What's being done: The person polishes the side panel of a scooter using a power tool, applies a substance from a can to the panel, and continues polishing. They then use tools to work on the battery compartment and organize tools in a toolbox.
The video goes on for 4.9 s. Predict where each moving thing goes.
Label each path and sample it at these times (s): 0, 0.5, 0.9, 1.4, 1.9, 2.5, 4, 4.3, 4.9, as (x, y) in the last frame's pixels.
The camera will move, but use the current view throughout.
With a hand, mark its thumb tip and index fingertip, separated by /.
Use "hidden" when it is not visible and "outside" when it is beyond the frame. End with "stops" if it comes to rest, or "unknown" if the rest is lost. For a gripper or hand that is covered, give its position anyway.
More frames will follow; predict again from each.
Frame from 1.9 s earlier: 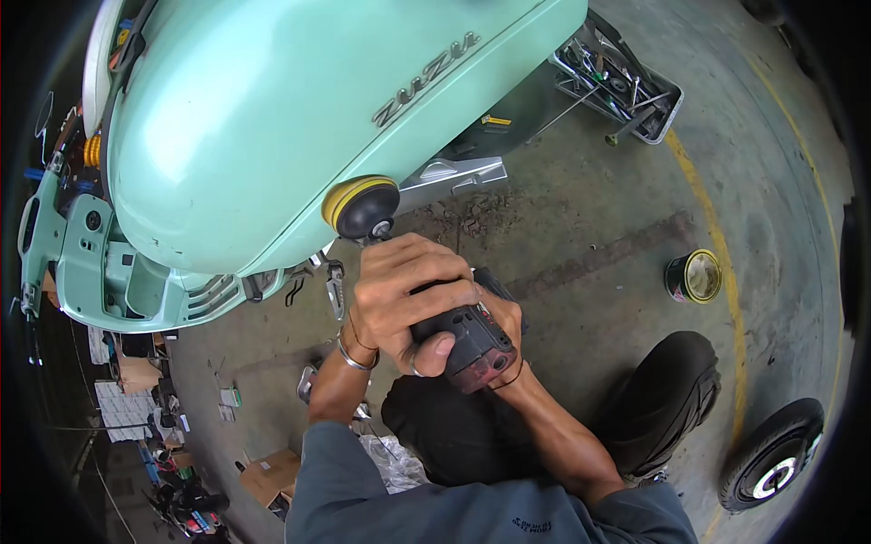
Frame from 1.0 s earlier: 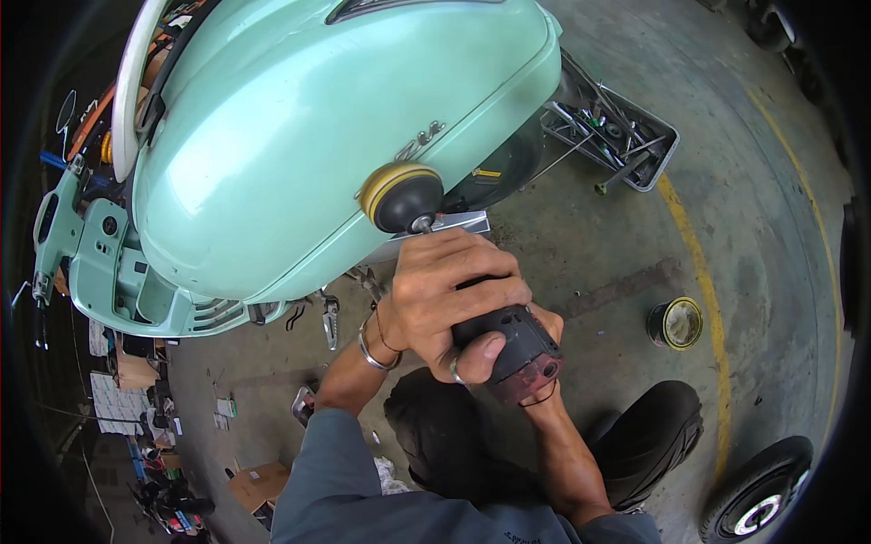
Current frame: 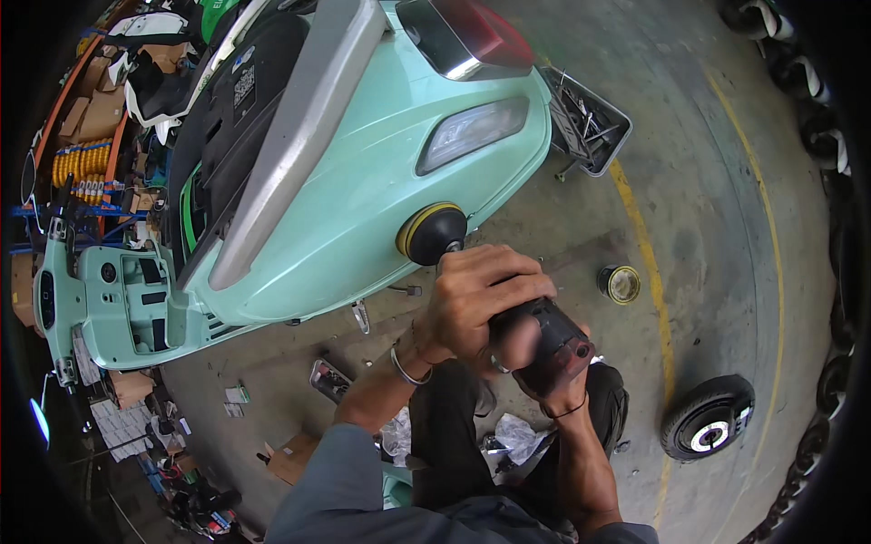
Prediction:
cordless drill with yellow polishing pad: (506, 310) (396, 347) (563, 217) (627, 168) (596, 164) (585, 161) (626, 187) (602, 207) (344, 382)
left hand: (535, 329)/(541, 290) (376, 338)/(434, 293) (605, 155)/(597, 160) (657, 118)/(646, 118) (635, 91)/(617, 118) (626, 84)/(609, 120) (661, 131)/(648, 140) (648, 140)/(634, 150) (324, 409)/(367, 369)
right hand: (506, 354)/(518, 327) (427, 418)/(463, 363) (575, 303)/(599, 263) (639, 244)/(642, 221) (623, 249)/(622, 214) (611, 261)/(613, 226) (628, 255)/(631, 235) (609, 283)/(612, 260) (357, 424)/(376, 408)

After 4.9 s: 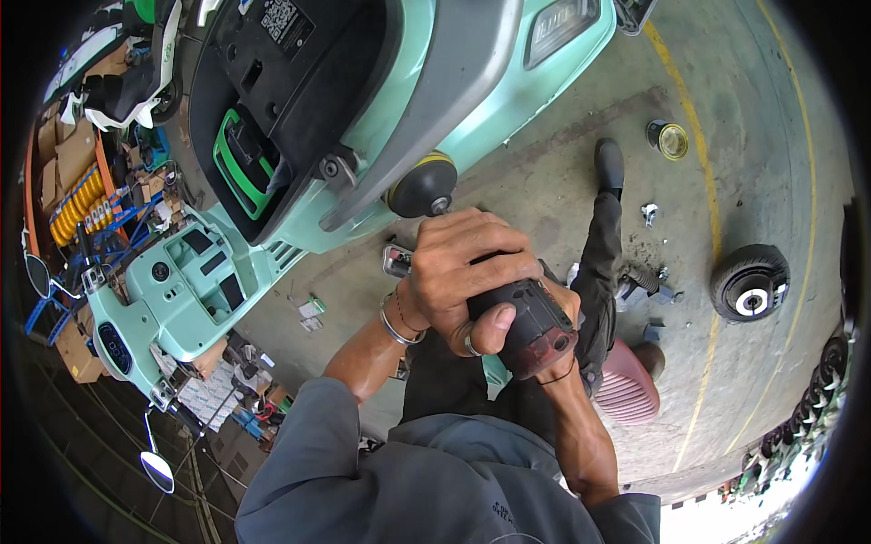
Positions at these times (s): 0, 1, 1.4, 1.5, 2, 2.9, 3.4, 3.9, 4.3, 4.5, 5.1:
cordless drill with yellow polishing pad: (490, 279) (447, 263) (420, 258) (423, 251) (427, 239) (459, 222) (461, 226) (485, 236) (521, 191) (509, 190) (495, 195)
left hand: (517, 314)/(524, 266) (481, 283)/(481, 262) (461, 269)/(459, 257) (462, 263)/(461, 253) (459, 243)/(457, 235) (494, 228)/(487, 218) (496, 231)/(492, 223) (503, 240)/(499, 230) (537, 204)/(536, 191) (526, 205)/(527, 194) (519, 215)/(520, 195)
right hand: (495, 311)/(506, 291) (428, 286)/(434, 275) (395, 283)/(403, 270) (400, 275)/(409, 260) (404, 252)/(416, 238) (436, 235)/(445, 226) (445, 240)/(449, 233) (495, 257)/(499, 234) (674, 175)/(683, 152) (674, 167)/(677, 147) (682, 139)/(689, 129)

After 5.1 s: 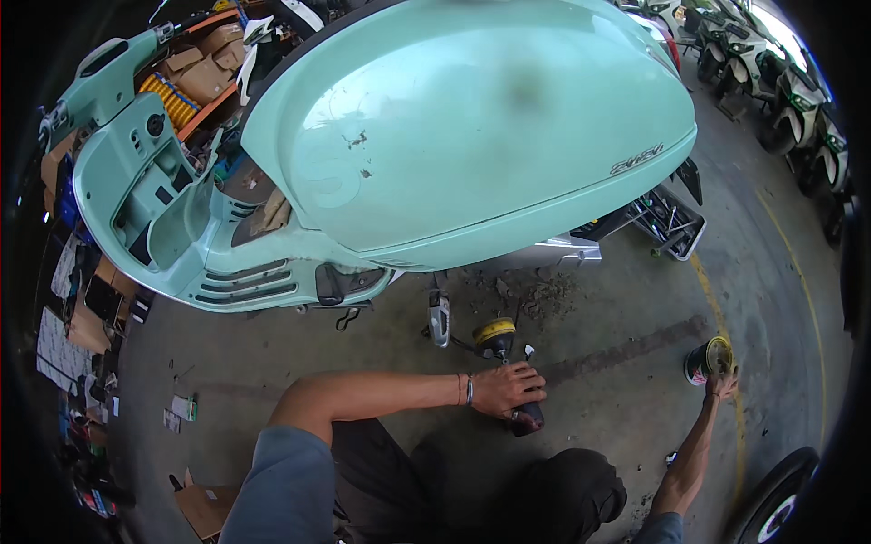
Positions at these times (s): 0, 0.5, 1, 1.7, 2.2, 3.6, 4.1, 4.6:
cordless drill with yellow polishing pad: (512, 384) (515, 386) (517, 388) (530, 381) (533, 383) (523, 390) (509, 384) (527, 382)
left hand: (533, 423)/(547, 395) (514, 436)/(545, 396) (505, 425)/(546, 401) (524, 408)/(556, 398) (524, 408)/(556, 400) (511, 414)/(543, 408) (514, 402)/(542, 400) (522, 407)/(552, 401)
right hand: (722, 372)/(729, 360) (586, 314)/(596, 276) (481, 285)/(491, 252) (395, 214)/(373, 165) (374, 208)/(365, 147) (737, 376)/(741, 355) (513, 199)/(496, 136) (392, 194)/(375, 143)

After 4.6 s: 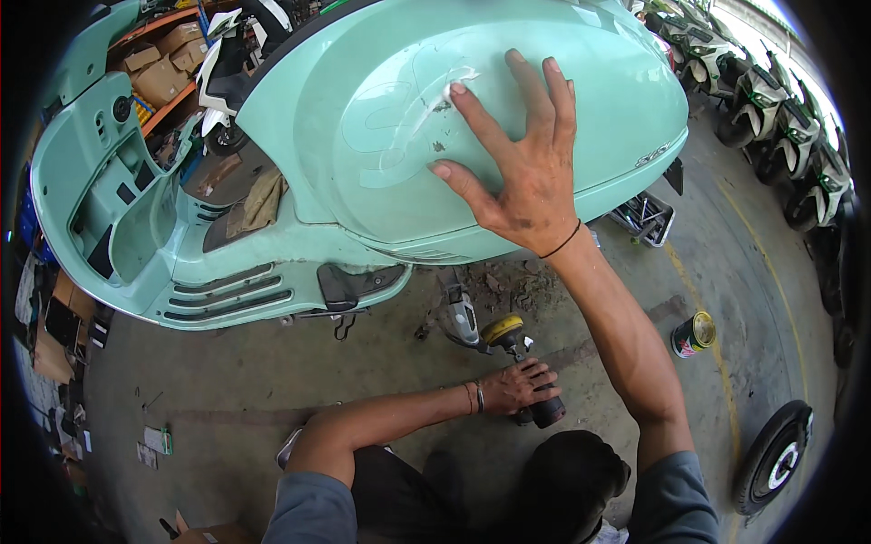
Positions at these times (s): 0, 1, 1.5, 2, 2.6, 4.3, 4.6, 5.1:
cordless drill with yellow polishing pad: (528, 377) (499, 393) (513, 382) (540, 400) (537, 390) (536, 342) (545, 337) (575, 319)
left hand: (525, 402)/(557, 391) (502, 415)/(533, 403) (519, 402)/(545, 394) (539, 430)/(557, 428) (537, 422)/(579, 400) (566, 378)/(576, 340) (580, 371)/(589, 333) (615, 349)/(621, 315)
right hand: (443, 179)/(443, 119) (553, 244)/(575, 208) (575, 290)/(582, 245) (545, 360)/(554, 342) (561, 446)/(555, 416) (528, 373)/(534, 340) (537, 367)/(541, 341) (566, 352)/(569, 333)

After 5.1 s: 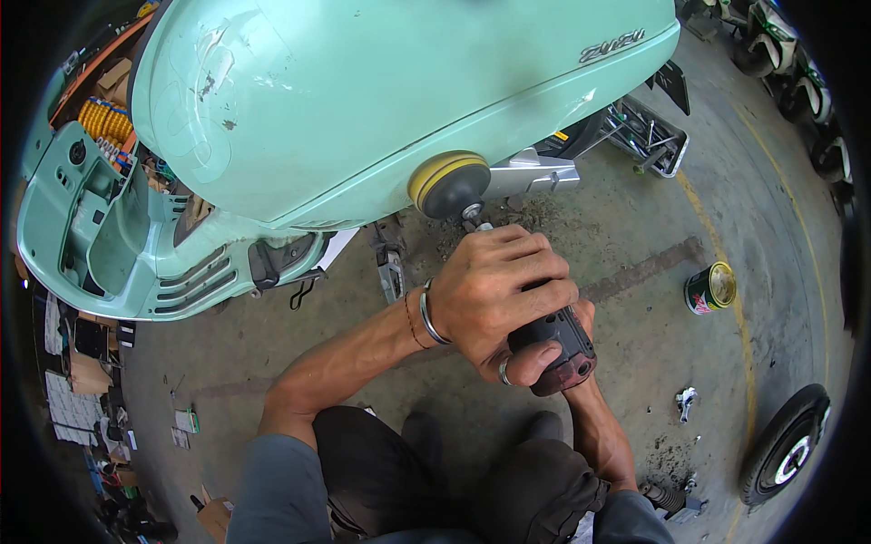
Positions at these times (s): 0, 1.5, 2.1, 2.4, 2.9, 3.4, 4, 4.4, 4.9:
cordless drill with yellow polishing pad: (514, 288) (420, 324) (429, 322) (449, 313) (454, 312) (432, 323) (434, 317) (489, 302) (547, 279)
left hand: (549, 347)/(569, 291) (424, 387)/(458, 324) (434, 381)/(469, 326) (447, 376)/(478, 325) (456, 373)/(482, 325) (430, 377)/(458, 331) (432, 379)/(470, 328) (502, 355)/(532, 304) (582, 324)/(592, 277)
right hand: (517, 325)/(523, 299) (453, 333)/(455, 316) (454, 339)/(462, 322) (454, 340)/(465, 324) (459, 342)/(466, 319) (444, 345)/(456, 327) (454, 340)/(466, 322) (496, 324)/(508, 300) (543, 304)/(555, 286)

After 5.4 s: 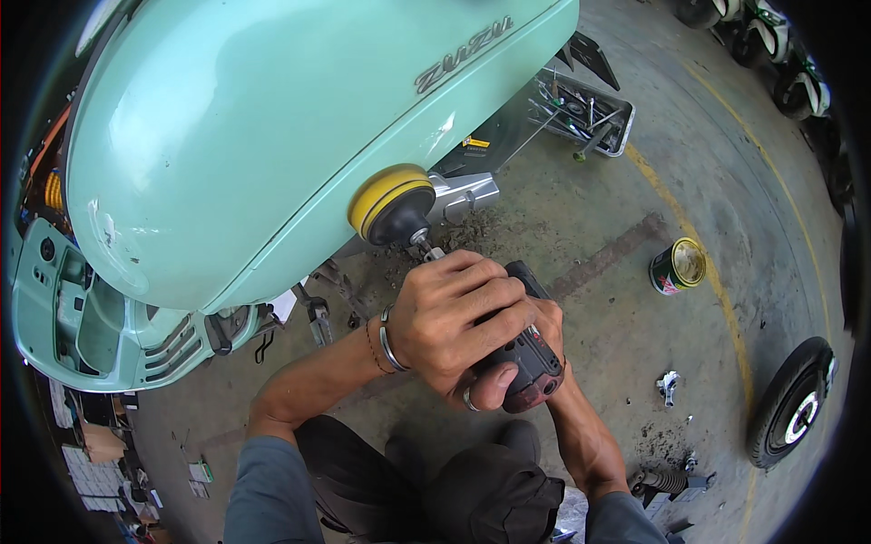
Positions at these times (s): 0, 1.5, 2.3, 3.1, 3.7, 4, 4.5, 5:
cordless drill with yellow polishing pad: (476, 307) (431, 320) (519, 257) (385, 349) (323, 379) (345, 368) (356, 367) (354, 367)
left hand: (513, 363)/(529, 307) (454, 381)/(471, 329) (566, 294)/(567, 252) (380, 415)/(394, 374) (317, 436)/(320, 399) (335, 430)/(341, 399) (341, 430)/(347, 400) (340, 429)/(354, 391)
right hand: (489, 335)/(490, 297) (450, 356)/(452, 321) (520, 311)/(525, 283) (414, 377)/(421, 355) (368, 396)/(361, 363) (386, 395)/(379, 358) (398, 391)/(397, 363) (395, 395)/(400, 368)

